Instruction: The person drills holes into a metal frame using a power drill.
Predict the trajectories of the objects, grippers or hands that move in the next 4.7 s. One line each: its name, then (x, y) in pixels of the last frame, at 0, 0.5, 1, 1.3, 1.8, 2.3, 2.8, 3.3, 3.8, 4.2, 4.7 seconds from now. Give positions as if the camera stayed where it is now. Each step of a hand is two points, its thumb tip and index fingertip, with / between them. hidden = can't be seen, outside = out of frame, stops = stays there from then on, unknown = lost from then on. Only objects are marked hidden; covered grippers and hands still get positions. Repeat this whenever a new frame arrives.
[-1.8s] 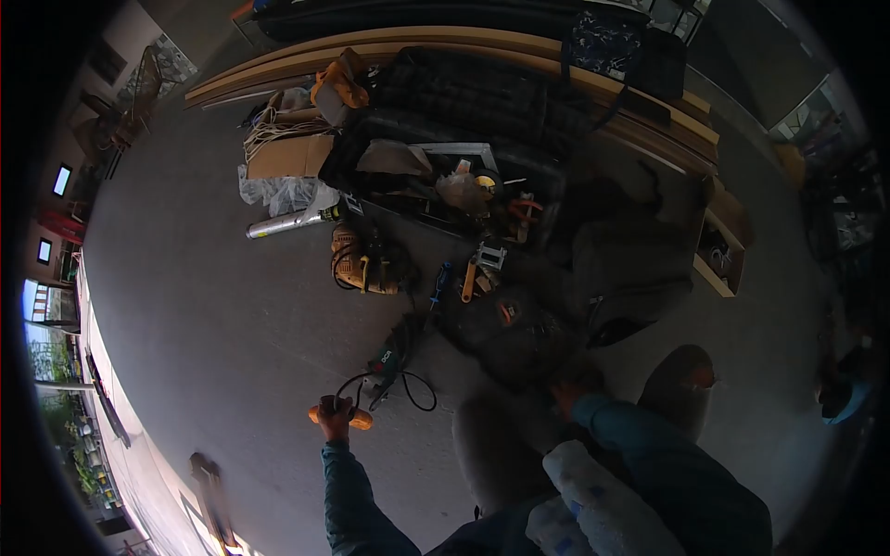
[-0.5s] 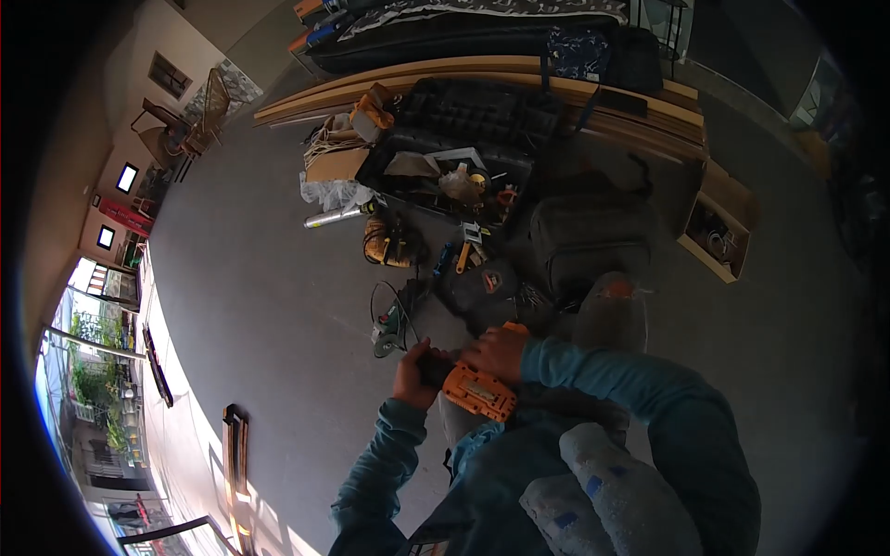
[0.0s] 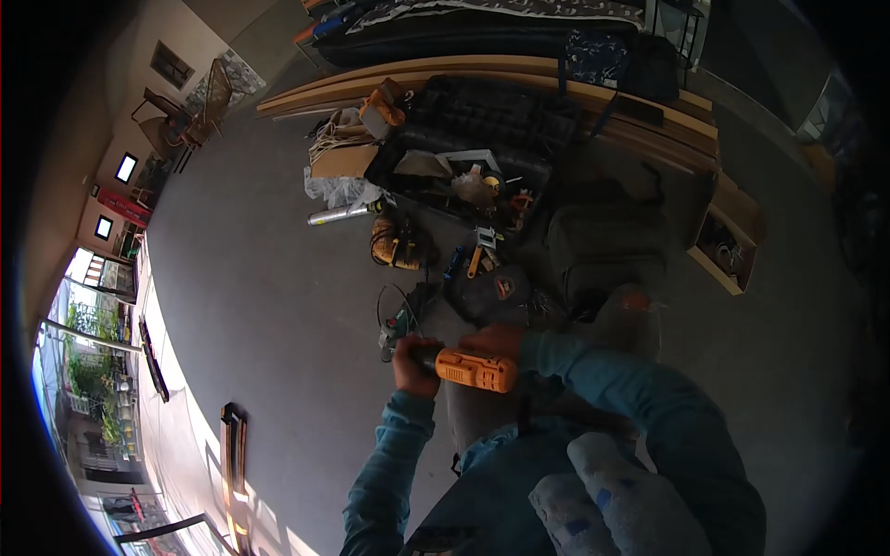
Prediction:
orange cordless drill: (470, 368) (439, 499) (484, 400) (504, 408) (474, 449) (475, 383) (495, 446) (481, 417) (455, 390) (427, 391) (441, 392)
left hand: (413, 365)/(424, 369) (253, 535)/(277, 537) (429, 356)/(435, 359) (373, 410)/(388, 405) (399, 402)/(404, 408) (413, 319)/(421, 326) (317, 524)/(332, 519) (431, 364)/(438, 369) (427, 364)/(430, 363) (453, 367)/(447, 365) (460, 368)/(453, 363)
right hand: (462, 410)/(452, 397) (391, 460)/(402, 412) (477, 382)/(469, 370) (486, 435)/(480, 415) (475, 406)/(477, 385) (480, 348)/(470, 334) (473, 394)/(476, 382) (467, 396)/(463, 378) (536, 380)/(529, 370) (599, 313)/(590, 301) (599, 327)/(594, 310)

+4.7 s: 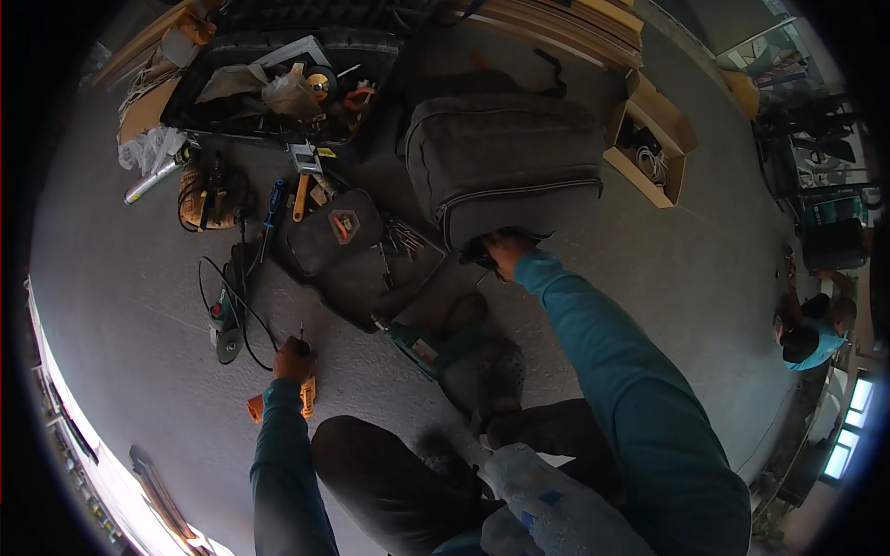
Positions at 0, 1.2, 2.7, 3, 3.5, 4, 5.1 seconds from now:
bunch of drill bits and small tools: hidden (492, 253) (601, 289) (603, 303) (603, 311) stops
left hand: (313, 353)/(303, 347) (306, 350)/(300, 339) (506, 258)/(505, 254) (504, 254)/(497, 236) (505, 243)/(501, 227) (509, 235)/(507, 221) (511, 246)/(504, 234)
right hand: (495, 263)/(483, 240) (510, 268)/(494, 247) (598, 280)/(602, 274) (598, 296)/(602, 292) (599, 304)/(602, 299) (594, 302)/(598, 299) (594, 311)/(599, 307)

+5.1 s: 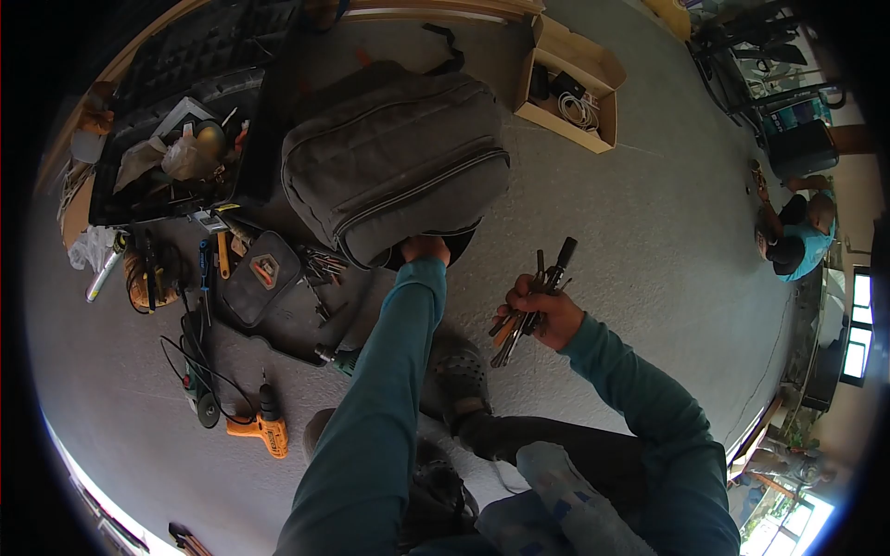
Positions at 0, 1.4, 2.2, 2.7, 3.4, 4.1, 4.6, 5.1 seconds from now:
green corded drill: (345, 363) (345, 363) (334, 406) (339, 454) outside outside outside outside
bunch of drill bits and small tools: (531, 303) (416, 273) hidden hidden hidden hidden hidden hidden
thin metal drill bit: hidden (329, 301) (281, 408) (252, 500) (252, 442) (257, 438) (227, 448) (225, 448)
left hand: (436, 241)/(426, 230) (338, 317)/(343, 304) unknown
right hand: (521, 301)/(527, 294) (417, 244)/(409, 250) (382, 393)/(371, 348) (378, 423)/(367, 367) (397, 554)/(328, 492) (376, 537)/(304, 489) (365, 519)/(307, 487) (376, 500)/(318, 476)

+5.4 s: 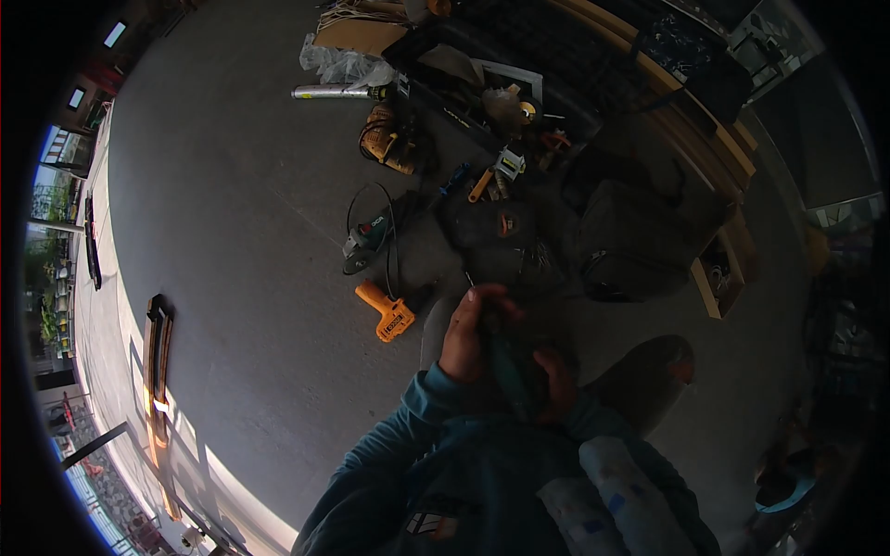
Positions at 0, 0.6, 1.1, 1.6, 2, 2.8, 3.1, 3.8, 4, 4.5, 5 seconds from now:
green corded drill: (510, 373) (526, 380) (531, 376) (552, 365) (596, 392) (573, 396) (596, 382) (671, 391) (650, 407) (669, 422) (695, 403)
thin metal drill bit: (470, 279) (462, 288) (454, 274) (480, 249) (469, 253) (469, 262) (467, 247) hidden hidden hidden hidden
left hand: (479, 291)/(501, 305) (491, 297)/(505, 302) (442, 261)/(468, 275) (519, 275)/(523, 256) (467, 270)/(513, 279) (474, 255)/(509, 277) (458, 257)/(495, 273) (488, 213)/(518, 247) (479, 190)/(507, 226) (501, 237)/(547, 285) (528, 230)/(564, 279)
right hand: (516, 409)/(532, 354) (523, 413)/(536, 358) (530, 417)/(540, 344) (528, 407)/(547, 341) (542, 428)/(569, 354) (537, 421)/(558, 354) (555, 422)/(573, 337) (573, 422)/(608, 344) (579, 451)/(592, 357) (580, 452)/(613, 374) (582, 437)/(608, 372)

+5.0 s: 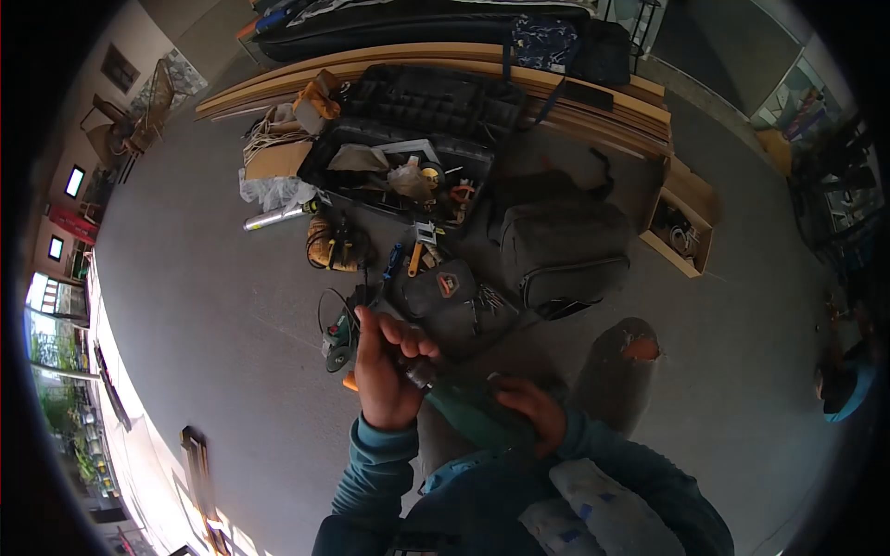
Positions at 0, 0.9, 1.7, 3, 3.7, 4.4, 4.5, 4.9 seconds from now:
green corded drill: (477, 414) (467, 408) (449, 418) (404, 413) (426, 448) (438, 459) (437, 462) (454, 463)
thin metal drill bit: hidden hidden (384, 351) (372, 371) (400, 409) (411, 424) (413, 426) (416, 434)
metal chuck key: hidden hidden hidden (475, 309) (413, 410) (425, 426) (423, 430) (433, 435)
left hand: (352, 312)/(391, 337) (363, 328)/(403, 345) (422, 370)/(421, 380) (397, 389)/(402, 395) (429, 429)/(432, 419) (441, 446)/(439, 418) (446, 440)/(442, 414) (458, 432)/(449, 417)
right hand: (510, 457)/(496, 394) (497, 443)/(488, 388) (480, 441)/(468, 401) (466, 328)/(465, 320) (429, 409)/(417, 404) (437, 439)/(430, 434) (432, 445)/(428, 433) (428, 447)/(439, 413)

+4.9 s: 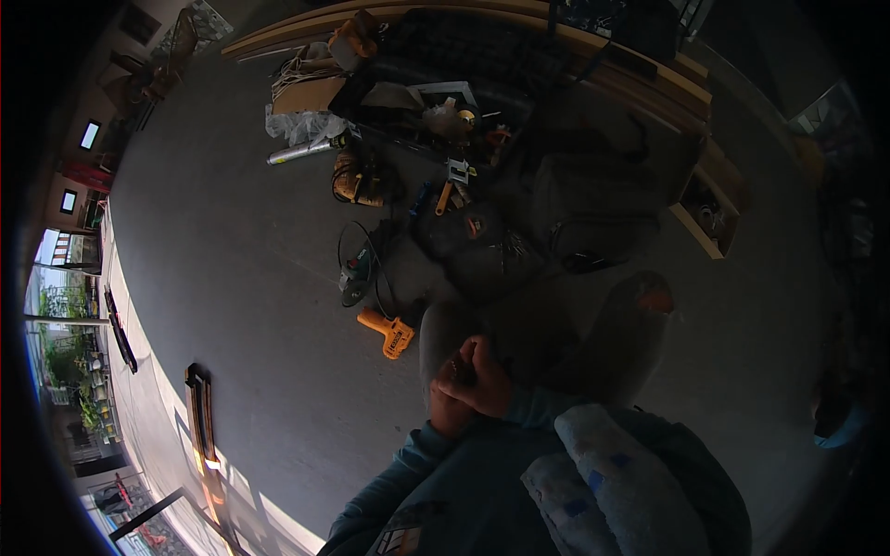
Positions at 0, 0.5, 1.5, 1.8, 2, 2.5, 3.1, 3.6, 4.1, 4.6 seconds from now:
green corded drill: (470, 403) (468, 405) (479, 393) (474, 393) (474, 393) (471, 406) (483, 394) (491, 391) (499, 387) (701, 429)
thin metal drill bit: (434, 369) (438, 380) (464, 373) (460, 377) (462, 378) (456, 366) hidden hidden hidden (678, 310)
metal chuck key: (453, 369) (464, 376) hidden hidden hidden (472, 379) hidden hidden (515, 271) hidden
left hand: (478, 371)/(470, 353) (455, 394)/(451, 374) (481, 395)/(469, 360) (478, 400)/(470, 364) (476, 400)/(474, 365) (467, 392)/(462, 370) (492, 406)/(481, 372) (516, 399)/(506, 353) (473, 357)/(478, 348) (708, 327)/(684, 350)
right hand: (446, 384)/(461, 348) (481, 377)/(470, 366) (459, 392)/(482, 361) (456, 394)/(475, 362) (461, 398)/(476, 367) (486, 379)/(482, 371) (461, 391)/(478, 359) (493, 390)/(500, 368) (494, 288)/(512, 270) (697, 515)/(716, 398)

